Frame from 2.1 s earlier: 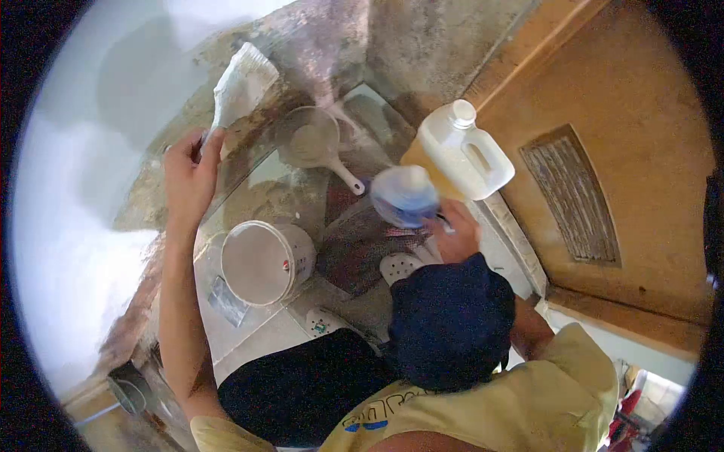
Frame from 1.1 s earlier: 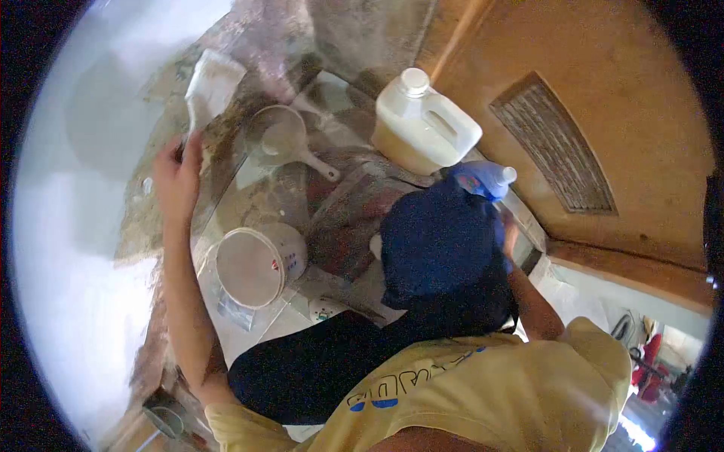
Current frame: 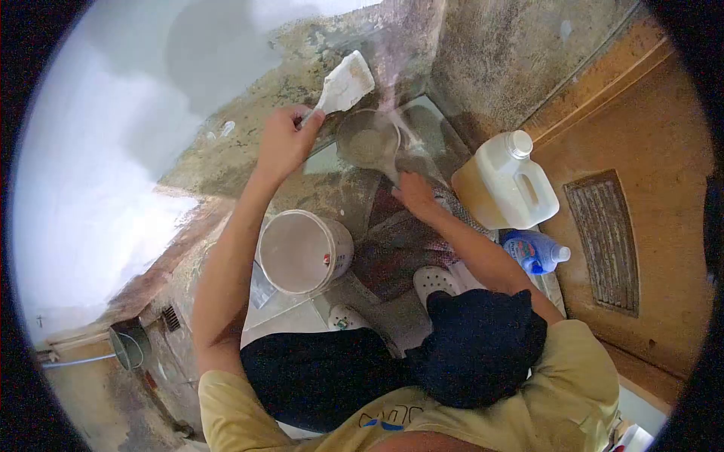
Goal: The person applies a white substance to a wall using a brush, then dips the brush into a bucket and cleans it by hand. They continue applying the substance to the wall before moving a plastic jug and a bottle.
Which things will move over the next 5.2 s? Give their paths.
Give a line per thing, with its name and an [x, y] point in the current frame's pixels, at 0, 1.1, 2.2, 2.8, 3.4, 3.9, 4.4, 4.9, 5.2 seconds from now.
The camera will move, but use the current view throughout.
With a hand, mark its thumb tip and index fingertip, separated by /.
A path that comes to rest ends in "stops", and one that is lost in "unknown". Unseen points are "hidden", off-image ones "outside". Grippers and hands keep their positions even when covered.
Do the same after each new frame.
white paint brush: [342, 88] [362, 94] [355, 100] [323, 58] [403, 10] outside outside outside outside
white plastic water dipper: [370, 142] [471, 261] [531, 306] stops
left hand: [320, 111]/[306, 127] [343, 116]/[337, 127] [335, 117]/[328, 123] [307, 83]/[308, 107] [389, 31]/[394, 47] outside/[414, 7] [398, 0]/[404, 18] [424, 22]/[412, 23] [434, 4]/outside
right hand: [393, 189]/[404, 181] [495, 308]/[498, 294] [530, 346]/[535, 336] [527, 306]/[531, 296] [426, 283]/[425, 271] [423, 286]/[422, 276] [421, 287]/[421, 279] stops

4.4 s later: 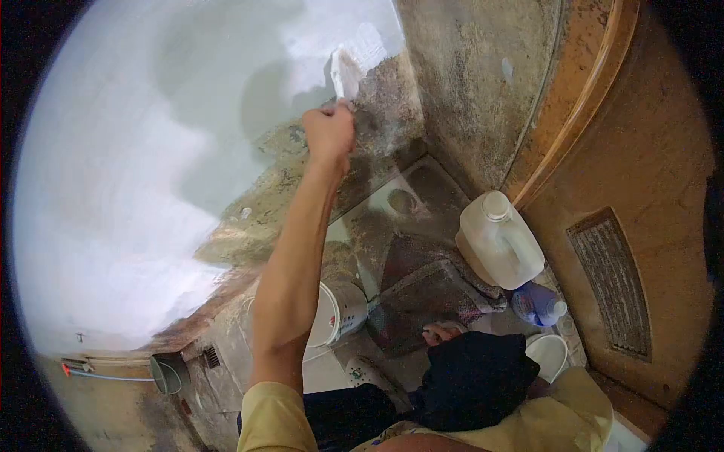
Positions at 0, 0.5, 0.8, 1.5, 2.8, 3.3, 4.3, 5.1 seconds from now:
white paint brush: [344, 75] [378, 83] [386, 49] [375, 60] [407, 64] [385, 47] [317, 86] [320, 69]
left hand: [343, 96]/[350, 114] [369, 113]/[361, 116] [379, 87]/[368, 75] [365, 103]/[350, 87] [394, 101]/[384, 91] [381, 87]/[367, 72] [298, 131]/[291, 119] [299, 105]/[292, 97]
right hand: [427, 342]/[427, 335] [424, 341]/[425, 335] [422, 341]/[423, 336] [417, 337]/[420, 329] stops

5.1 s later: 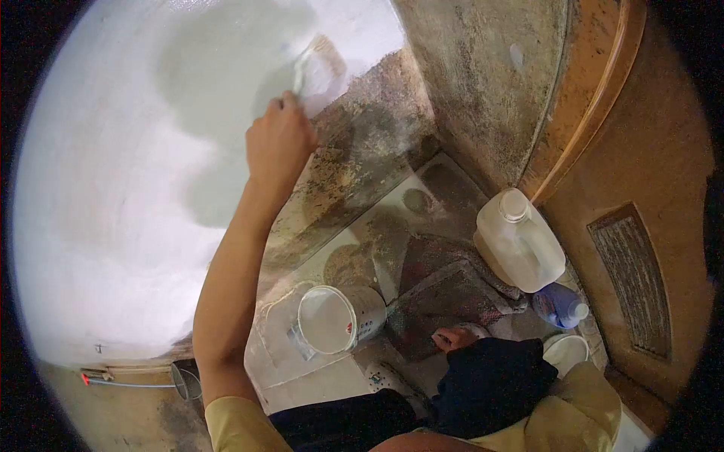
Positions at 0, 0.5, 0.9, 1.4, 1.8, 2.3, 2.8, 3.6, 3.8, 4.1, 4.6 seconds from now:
white paint brush: [317, 72] [356, 66] [392, 47] [344, 79] [257, 168] [368, 45] [372, 28] [242, 141] [311, 71] [364, 16] [296, 67]
left hand: [298, 112]/[290, 104] [342, 110]/[329, 101] [385, 90]/[367, 73] [332, 121]/[321, 110] [250, 205]/[243, 197] [358, 86]/[344, 78] [361, 59]/[349, 55] [235, 182]/[227, 176] [296, 117]/[283, 112] [354, 50]/[337, 44] [279, 108]/[270, 106]

